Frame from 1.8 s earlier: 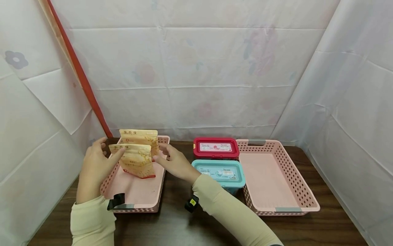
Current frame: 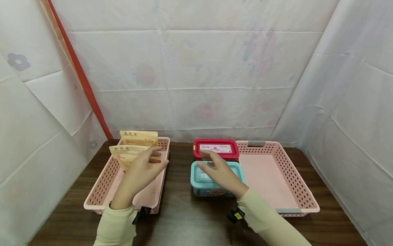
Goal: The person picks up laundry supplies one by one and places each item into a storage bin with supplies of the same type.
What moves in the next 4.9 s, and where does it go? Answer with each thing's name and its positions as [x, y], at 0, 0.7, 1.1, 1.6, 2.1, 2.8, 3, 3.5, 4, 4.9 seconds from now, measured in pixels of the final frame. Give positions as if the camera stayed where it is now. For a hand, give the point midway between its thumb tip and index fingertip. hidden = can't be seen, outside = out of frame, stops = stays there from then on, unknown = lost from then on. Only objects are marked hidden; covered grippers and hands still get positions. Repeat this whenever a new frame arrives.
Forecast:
left hand: [160, 154] [177, 161] [184, 165] [186, 164] [185, 164] [188, 169] [189, 169] [189, 170] [189, 170] [184, 171]
right hand: [193, 158] [211, 162] [219, 164] [232, 163] [239, 164] [235, 170] [235, 170] [235, 170] [235, 170] [230, 171]

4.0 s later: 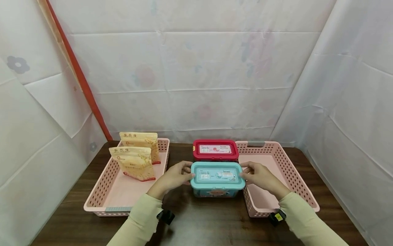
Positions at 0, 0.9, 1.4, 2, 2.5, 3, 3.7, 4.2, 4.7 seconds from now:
teal laundry pod box: [217, 178] [212, 180] [208, 182] [206, 182] [206, 183] [206, 183] [206, 183] [206, 183] [207, 180]
left hand: [189, 170] [184, 172] [179, 174] [177, 175] [176, 175] [176, 178] [177, 177] [177, 178] [175, 174]
right hand: [235, 171] [230, 172] [225, 173] [224, 174] [225, 172] [226, 175] [224, 176] [224, 177] [226, 173]

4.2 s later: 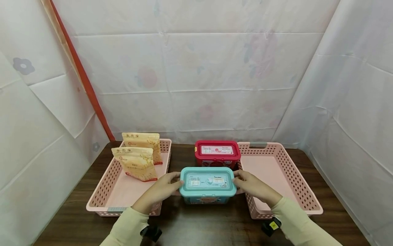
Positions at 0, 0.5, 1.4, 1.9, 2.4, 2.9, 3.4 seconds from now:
teal laundry pod box: [208, 184] [208, 181] [213, 166] [215, 161] [221, 161] [232, 160] [247, 160]
left hand: [178, 179] [177, 175] [179, 159] [179, 153] [184, 153] [196, 151] [212, 151]
right hand: [226, 178] [228, 175] [236, 159] [240, 154] [244, 154] [256, 155] [270, 156]

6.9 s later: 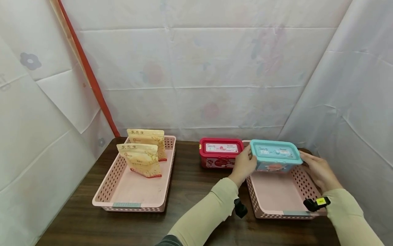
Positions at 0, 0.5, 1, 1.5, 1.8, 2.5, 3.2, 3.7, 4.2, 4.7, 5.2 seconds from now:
left hand: [249, 149] [250, 152] [251, 155] [252, 156] [253, 156] [253, 156] [249, 153] [239, 146] [226, 142] [211, 138] [201, 136]
right hand: [295, 152] [294, 153] [292, 153] [293, 155] [293, 155] [294, 152] [293, 149] [286, 148] [270, 147] [256, 144] [246, 142]

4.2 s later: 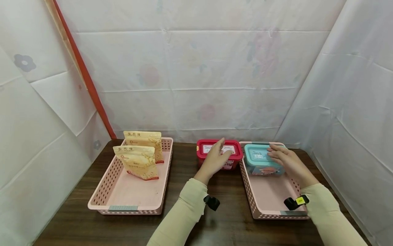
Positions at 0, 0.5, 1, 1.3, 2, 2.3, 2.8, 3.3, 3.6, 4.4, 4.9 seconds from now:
red laundry pod box: [219, 154] [219, 154] [219, 154] [219, 154] [219, 154] [220, 154] [220, 154] [220, 154] [219, 155] [216, 159] [214, 163]
left hand: [223, 143] [208, 139] [198, 137] [195, 136] [195, 139] [195, 140] [194, 143] [195, 144] [194, 145] [191, 150] [188, 155]
right hand: [266, 147] [253, 145] [243, 143] [240, 141] [233, 142] [233, 144] [233, 146] [232, 146] [232, 147] [229, 151] [228, 155]

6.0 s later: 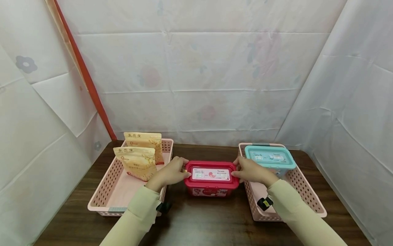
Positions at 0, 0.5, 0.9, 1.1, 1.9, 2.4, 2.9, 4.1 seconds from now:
left hand: [184, 170] [183, 173] [182, 174] [182, 174] [181, 175] [180, 177] [181, 178] [180, 169]

